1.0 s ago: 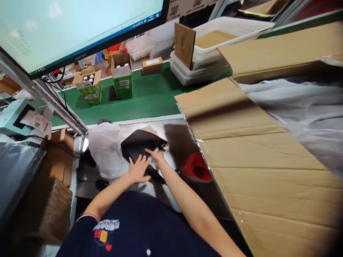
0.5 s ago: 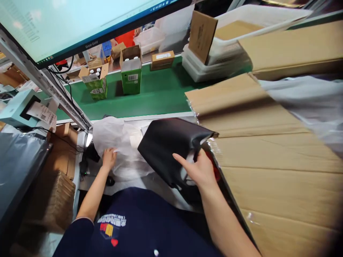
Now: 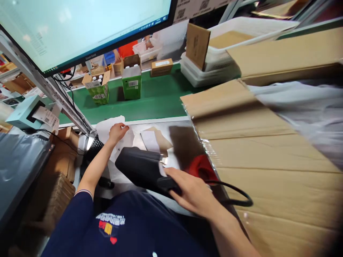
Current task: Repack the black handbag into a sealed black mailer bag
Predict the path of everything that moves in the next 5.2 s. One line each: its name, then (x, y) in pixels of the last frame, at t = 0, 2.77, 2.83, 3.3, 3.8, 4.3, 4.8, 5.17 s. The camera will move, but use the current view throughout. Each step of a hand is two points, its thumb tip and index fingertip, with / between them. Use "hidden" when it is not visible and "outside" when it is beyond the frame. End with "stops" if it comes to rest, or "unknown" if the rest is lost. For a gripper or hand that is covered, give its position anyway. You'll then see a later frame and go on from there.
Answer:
black handbag: (147, 171) hidden hidden (142, 154) (136, 139) (138, 145) (134, 146) (136, 144)
white fabric dust bag: (114, 139) (143, 140) (144, 142) (143, 137) (143, 150) (138, 153) (137, 155) (134, 153)
left hand: (127, 127)/(126, 129) (133, 158)/(137, 159) (137, 163)/(141, 162) (130, 148)/(132, 140) (125, 140)/(124, 126) (130, 144)/(130, 135) (116, 135)/(120, 134) (148, 150)/(151, 141)

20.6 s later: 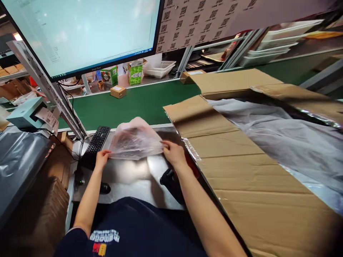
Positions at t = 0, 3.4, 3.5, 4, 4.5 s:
white fabric dust bag: (135, 139) (164, 176) (165, 178) (147, 174) (138, 174)
clear plastic bag: (135, 143) (173, 186) (173, 186) (154, 182) (152, 180)
black mailer bag: hidden (138, 137) (135, 141) (122, 139) (124, 140)
left hand: (109, 154)/(112, 153) (139, 143)/(141, 143) (143, 144)/(144, 145) (127, 151)/(128, 151) (133, 144)/(134, 146)
right hand: (165, 147)/(159, 143) (178, 197)/(179, 197) (177, 195)/(180, 195) (157, 189)/(166, 194) (136, 158)/(138, 154)

